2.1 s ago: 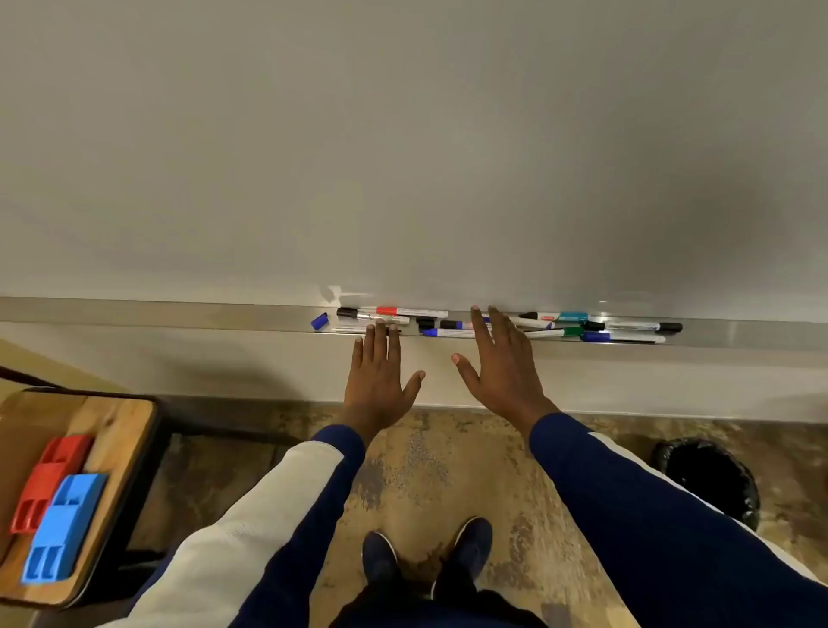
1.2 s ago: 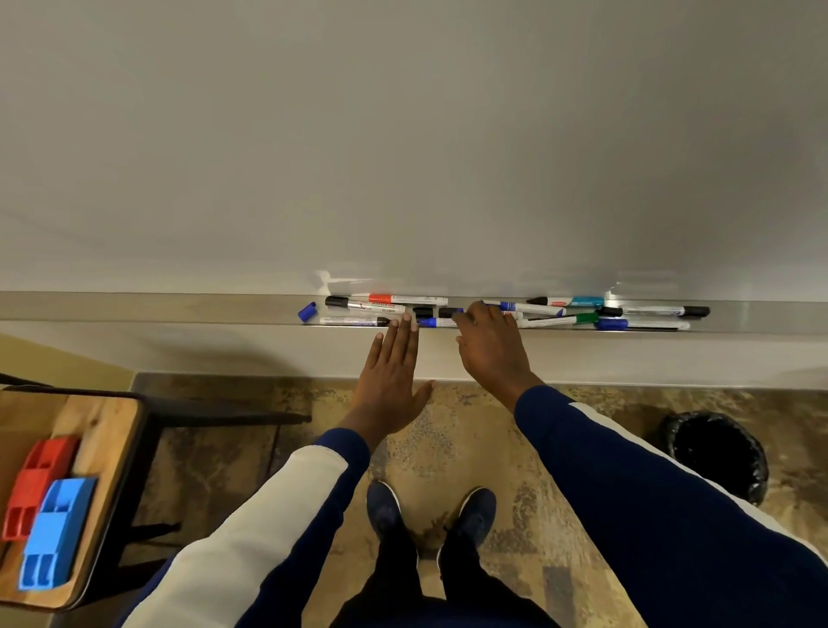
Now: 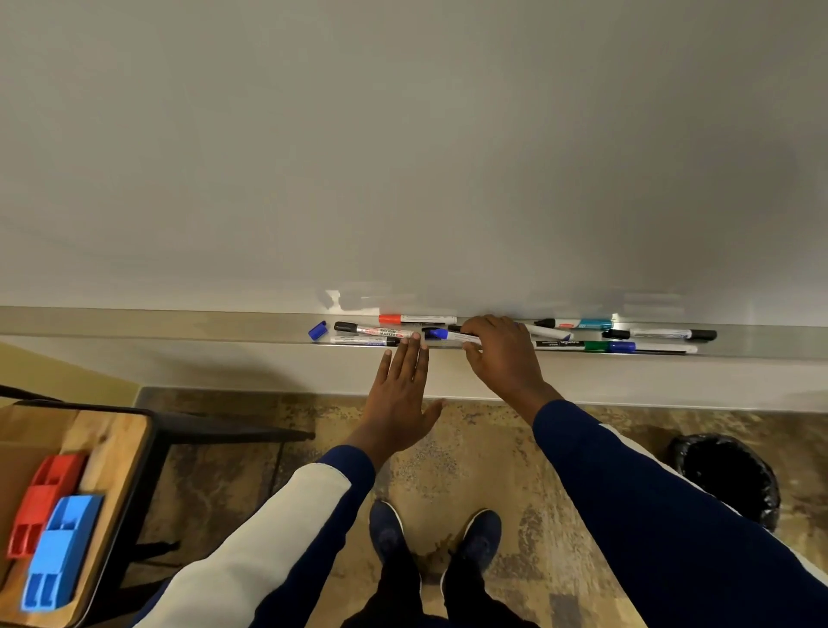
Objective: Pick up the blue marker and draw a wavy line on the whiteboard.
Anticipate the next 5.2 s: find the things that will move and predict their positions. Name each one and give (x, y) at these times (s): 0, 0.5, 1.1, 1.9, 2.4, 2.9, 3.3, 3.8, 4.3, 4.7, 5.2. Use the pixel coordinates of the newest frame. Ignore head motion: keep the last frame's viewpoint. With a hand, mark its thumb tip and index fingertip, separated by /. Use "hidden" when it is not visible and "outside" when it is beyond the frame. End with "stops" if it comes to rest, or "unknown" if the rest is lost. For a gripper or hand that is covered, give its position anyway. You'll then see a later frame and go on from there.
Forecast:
blue marker: (458, 337) (501, 280) hidden hidden hidden hidden hidden hidden hidden hidden hidden
left hand: (444, 395)/(421, 343) (483, 305)/(469, 262) unknown
right hand: (468, 342)/(465, 331) (499, 291)/(500, 273) unknown

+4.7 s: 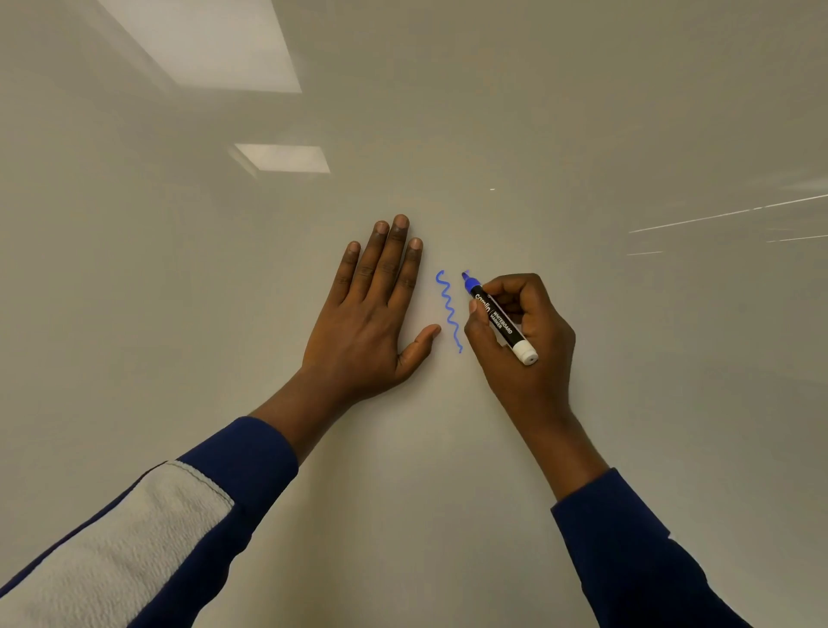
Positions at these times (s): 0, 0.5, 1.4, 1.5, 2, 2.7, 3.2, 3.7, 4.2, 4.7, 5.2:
blue marker: (499, 320) (510, 372) (546, 458) (542, 462) (510, 520) outside outside outside outside outside outside
left hand: (436, 317)/(410, 237) (434, 317)/(410, 239) (432, 326)/(406, 249) (430, 339)/(402, 262) (426, 482)/(396, 403) outside outside outside outside outside outside
right hand: (478, 305)/(487, 297) (488, 355)/(499, 345) (528, 431)/(519, 429) (525, 439)/(515, 430) (536, 514)/(493, 491) outside outside outside outside outside outside

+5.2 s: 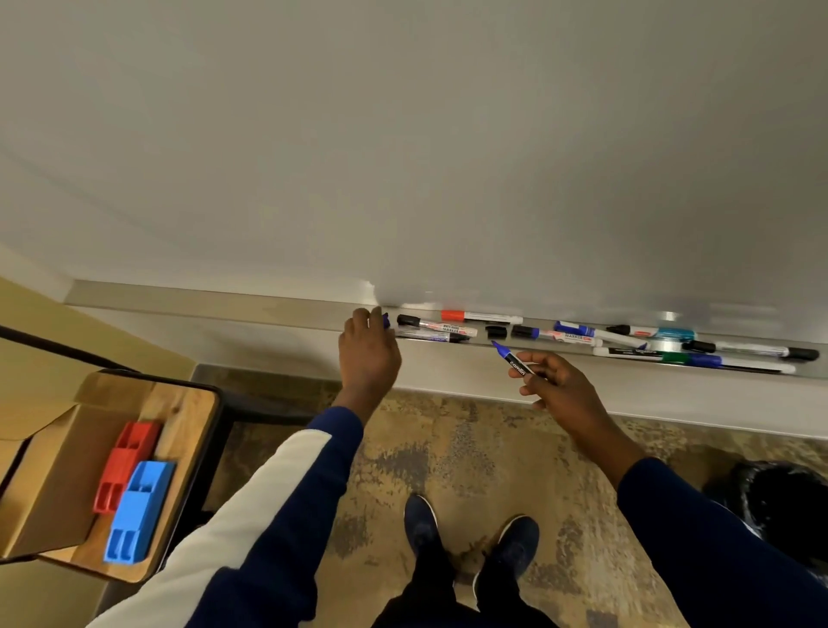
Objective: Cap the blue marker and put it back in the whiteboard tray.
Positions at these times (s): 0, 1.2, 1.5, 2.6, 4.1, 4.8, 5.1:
blue marker: (519, 365) (487, 340) (498, 337) (503, 317) (302, 318) (295, 321) (295, 321)
blue marker cap: (384, 320) (442, 306) (467, 306) (485, 285) hidden hidden (255, 315)
left hand: (389, 331)/(379, 316) (430, 309)/(440, 298) (450, 306)/(467, 295) (489, 259)/(534, 333) (276, 316)/(284, 308) (272, 319)/(285, 313) (305, 316)/(309, 311)
right hand: (529, 375)/(519, 357) (499, 353)/(488, 329) (511, 350)/(500, 328) (508, 322)/(490, 314) (331, 328)/(329, 317) (333, 339)/(332, 322) (379, 324)/(377, 309)

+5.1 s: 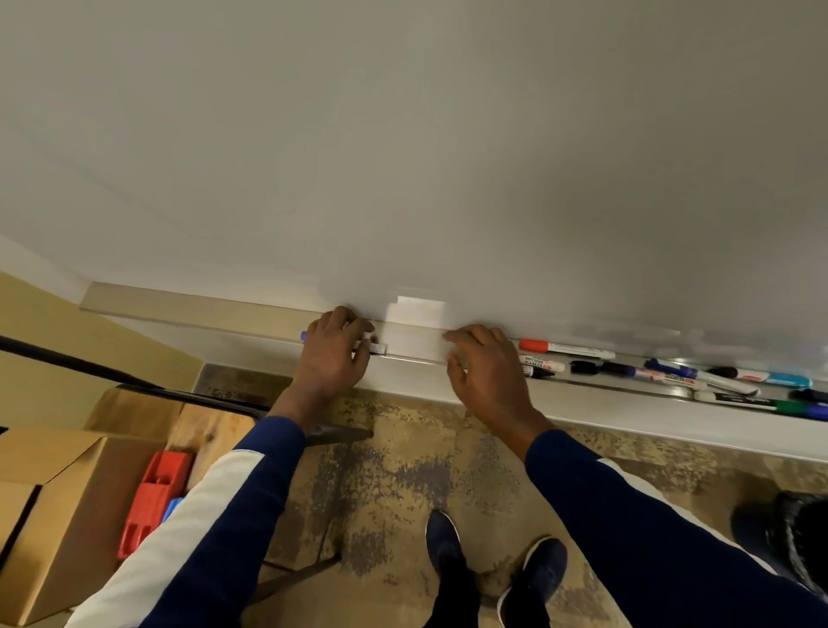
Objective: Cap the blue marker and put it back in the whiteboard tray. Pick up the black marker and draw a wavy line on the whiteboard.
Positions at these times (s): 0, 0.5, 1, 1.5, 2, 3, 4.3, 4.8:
black marker: (534, 372) (534, 372) (534, 372) (503, 373) (590, 372) hidden hidden hidden
left hand: (366, 341)/(367, 334) (481, 370)/(474, 364) (474, 370)/(462, 358) (471, 395)/(453, 343) (499, 399)/(477, 348) outside unknown
right hand: (456, 355)/(451, 337) (537, 377)/(533, 360) (518, 383)/(509, 359) (520, 367)/(507, 349) (564, 367)/(573, 356) unknown

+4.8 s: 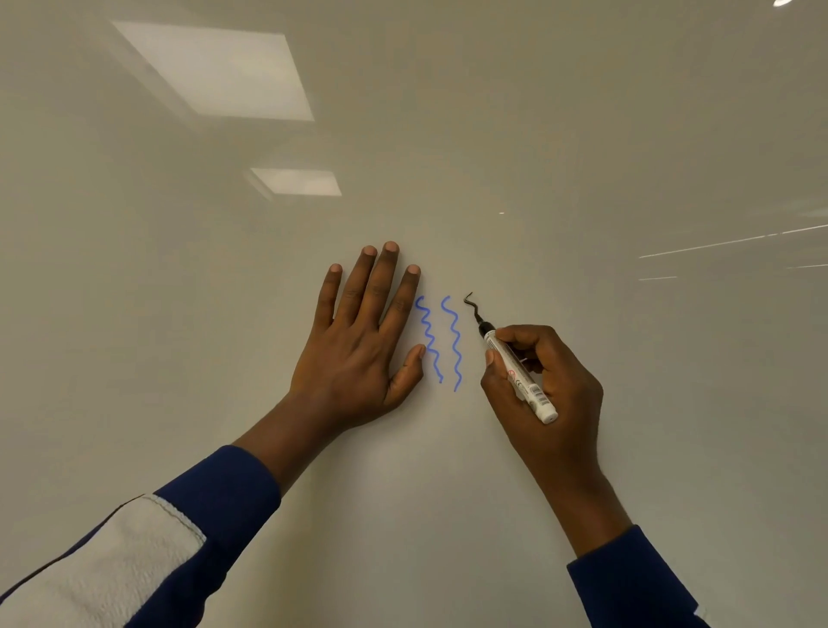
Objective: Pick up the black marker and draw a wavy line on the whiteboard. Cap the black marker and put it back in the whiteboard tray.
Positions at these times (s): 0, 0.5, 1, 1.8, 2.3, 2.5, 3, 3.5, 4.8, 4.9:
black marker: (517, 372) (527, 426) (538, 350) (560, 459) (531, 569) (513, 626) outside outside outside outside
left hand: (418, 339)/(404, 264) (418, 338)/(404, 263) (408, 340)/(405, 264) (405, 346)/(404, 268) (409, 517)/(404, 431) (400, 601)/(393, 511) outside outside outside outside
right hand: (495, 355)/(503, 341) (502, 409)/(508, 395) (516, 336)/(523, 321) (531, 429)/(537, 421) (509, 541)/(498, 525) (492, 597)/(479, 581) outside outside outside outside

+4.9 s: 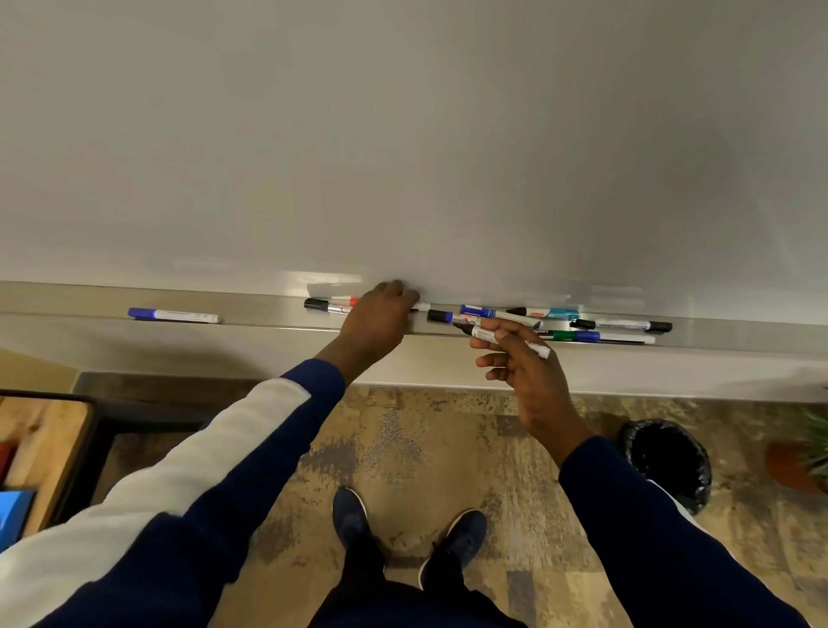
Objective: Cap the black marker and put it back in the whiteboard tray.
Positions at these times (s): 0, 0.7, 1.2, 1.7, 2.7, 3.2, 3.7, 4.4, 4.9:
black marker: (502, 339) (457, 325) (435, 330) (395, 330) (254, 313) (241, 312) (272, 320) (280, 322) (259, 320)
black marker cap: hidden (391, 306) (379, 313) (340, 304) (190, 299) (183, 304) (225, 314) (238, 318) (232, 316)
left hand: (405, 308)/(414, 296) (383, 305)/(385, 300) (376, 311)/(380, 305) (367, 313)/(363, 295) (192, 300)/(189, 290) (181, 311)/(182, 295) (224, 323)/(219, 305) (250, 319)/(242, 305) (319, 320)/(315, 302)
right hand: (504, 328)/(485, 320) (455, 317)/(436, 308) (420, 324)/(411, 312) (375, 332)/(372, 312) (267, 317)/(263, 309) (259, 315)/(256, 309) (296, 320)/(291, 319) (341, 319)/(340, 310) (376, 324)/(374, 312)

